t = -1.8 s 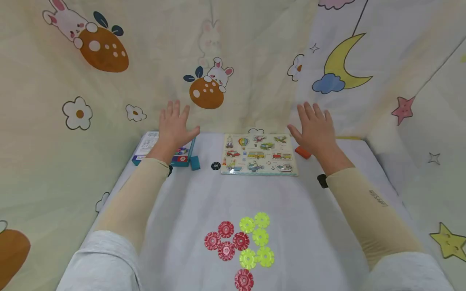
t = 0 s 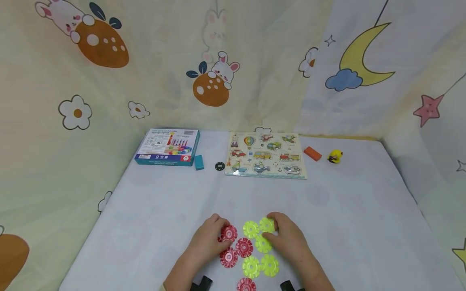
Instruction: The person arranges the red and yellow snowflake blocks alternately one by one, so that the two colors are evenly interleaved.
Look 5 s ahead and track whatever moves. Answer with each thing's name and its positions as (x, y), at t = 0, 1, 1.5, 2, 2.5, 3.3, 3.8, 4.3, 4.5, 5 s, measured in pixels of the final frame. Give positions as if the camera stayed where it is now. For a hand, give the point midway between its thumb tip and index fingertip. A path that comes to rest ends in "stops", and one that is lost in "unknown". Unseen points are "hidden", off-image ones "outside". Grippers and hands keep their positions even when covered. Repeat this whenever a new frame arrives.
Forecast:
red snowflake block: (229, 234) (231, 237) (202, 204) (178, 187) stops
yellow snowflake block: (267, 225) (267, 229) (268, 230) (268, 230) (269, 229) (251, 196) (216, 190) (193, 185) stops
left hand: (233, 236) (236, 241) (206, 206) (181, 189) stops
right hand: (267, 227) (267, 233) (268, 233) (269, 230) (270, 224) (253, 197) (219, 188) (195, 183) (195, 186) (196, 188)

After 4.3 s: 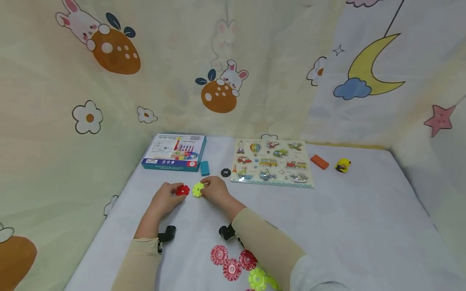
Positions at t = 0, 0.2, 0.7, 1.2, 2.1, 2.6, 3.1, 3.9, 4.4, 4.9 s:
red snowflake block: (219, 255) (219, 255) (219, 255) (219, 255) (219, 255) (219, 255) (218, 256) (229, 213) (215, 194) (211, 194)
left hand: (185, 191) (185, 191) (186, 192) (196, 192) stops
right hand: (201, 188) (201, 191) (202, 193) (202, 193) (218, 232) (216, 260) (218, 259) (227, 214) (215, 194) (211, 195)

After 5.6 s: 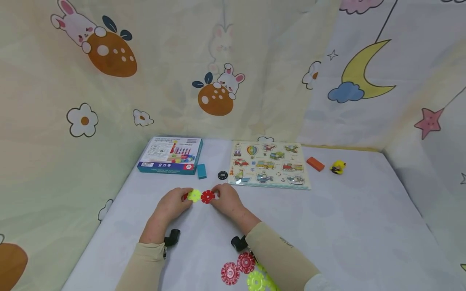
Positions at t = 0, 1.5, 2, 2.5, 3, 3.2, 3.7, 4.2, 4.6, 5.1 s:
yellow snowflake block: (252, 240) (252, 240) (252, 240) (253, 240) (254, 238) (260, 227) (249, 198) (225, 194) (222, 197) (221, 197)
left hand: (194, 198) (207, 197) stops
right hand: (212, 198) (240, 220) (252, 243) (253, 244) (255, 238) (257, 225) (249, 198) (225, 195) (223, 197) (227, 199)

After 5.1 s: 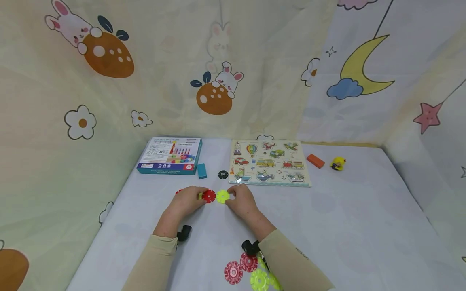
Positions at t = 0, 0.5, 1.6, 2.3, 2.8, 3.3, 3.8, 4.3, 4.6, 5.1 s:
red snowflake block: (249, 263) (249, 263) (249, 263) (248, 260) (248, 261) (245, 250) (245, 208) (236, 196) stops
left hand: (208, 197) (221, 198) (223, 198) (223, 198) (223, 198) (223, 199) (222, 198) (223, 199) (223, 199) (236, 197)
right hand: (228, 198) (228, 198) (250, 221) (245, 264) (247, 267) (239, 251) (244, 210) (238, 197) (242, 198) (242, 198)

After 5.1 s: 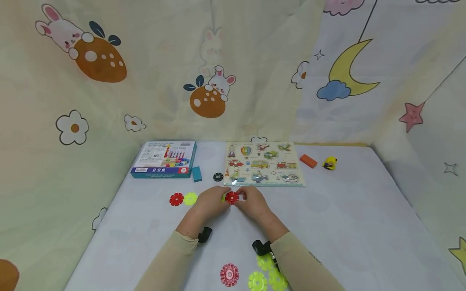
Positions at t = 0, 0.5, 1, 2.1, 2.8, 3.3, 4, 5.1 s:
yellow snowflake block: (265, 261) (265, 261) (265, 258) (260, 214) (246, 197) stops
left hand: (231, 199) (235, 200) (235, 200) (235, 200) (236, 200) (239, 200) (248, 199) (248, 199)
right hand: (237, 199) (245, 214) (264, 260) (260, 216) (251, 198) (251, 199) (256, 214) (227, 281)

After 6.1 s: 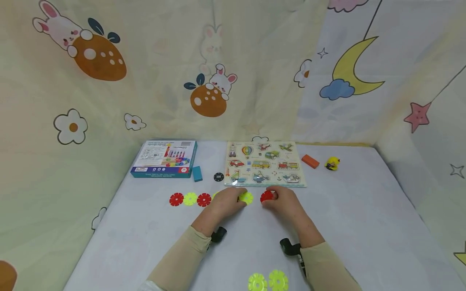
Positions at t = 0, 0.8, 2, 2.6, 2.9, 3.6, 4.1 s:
yellow snowflake block: (258, 283) (258, 283) (257, 284) (257, 278) (263, 251) (278, 196) (275, 199)
left hand: (249, 200) (250, 200) (264, 201) (264, 200) (264, 200) (265, 201) (269, 200)
right hand: (267, 197) (268, 201) (258, 287) (259, 282) (262, 251) (281, 196) (280, 201)

